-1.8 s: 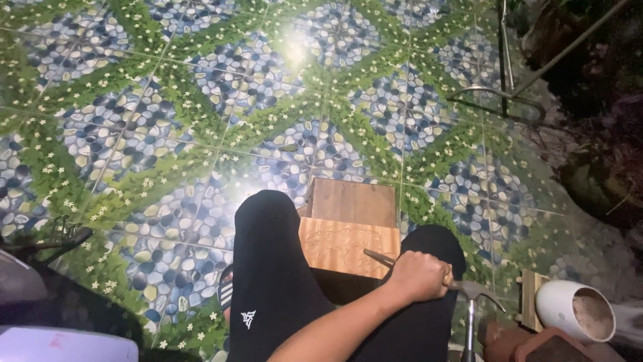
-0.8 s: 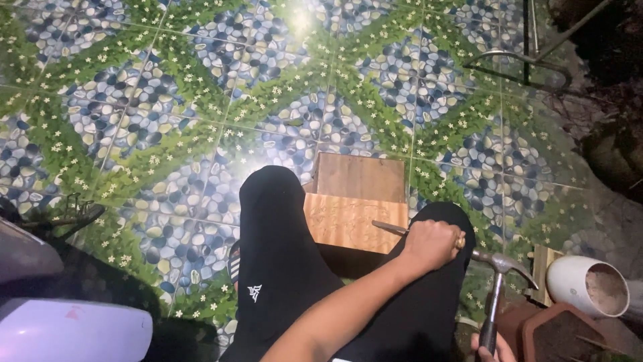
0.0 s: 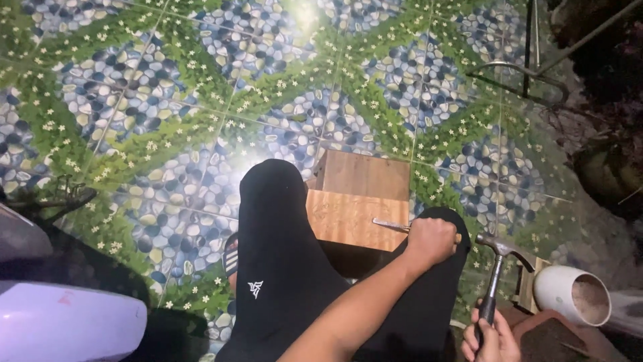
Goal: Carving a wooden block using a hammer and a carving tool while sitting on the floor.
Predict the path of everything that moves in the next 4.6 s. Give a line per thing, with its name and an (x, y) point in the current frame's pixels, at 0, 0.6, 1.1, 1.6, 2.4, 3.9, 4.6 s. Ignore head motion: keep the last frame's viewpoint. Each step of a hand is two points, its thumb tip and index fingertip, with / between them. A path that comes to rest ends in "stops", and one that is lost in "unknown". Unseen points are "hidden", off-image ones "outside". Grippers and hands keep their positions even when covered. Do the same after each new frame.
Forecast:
claw hammer with black grip: (492, 287) (482, 281) (477, 282) (473, 279) (471, 280) (476, 285) (478, 281)
left hand: (449, 244)/(444, 242) (445, 239)/(443, 239) (443, 236)/(443, 236) (442, 234)/(440, 233) (439, 235)/(437, 234) (446, 233)/(445, 235) (444, 232)/(442, 234)
right hand: (482, 318)/(479, 301) (471, 309)/(468, 292) stops

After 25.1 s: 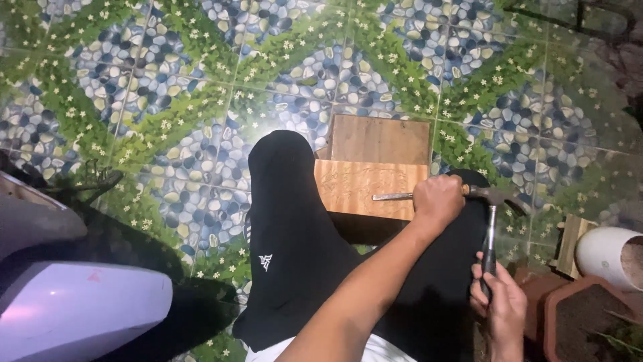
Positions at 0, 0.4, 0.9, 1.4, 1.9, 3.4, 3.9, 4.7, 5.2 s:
left hand: (451, 191)/(452, 192) (452, 187)/(455, 191) (449, 190)/(452, 192) (448, 187)/(450, 190) (446, 187)/(448, 189) (451, 201)/(453, 207) (449, 203)/(450, 206) (444, 196)/(446, 201) (446, 195)/(447, 198)

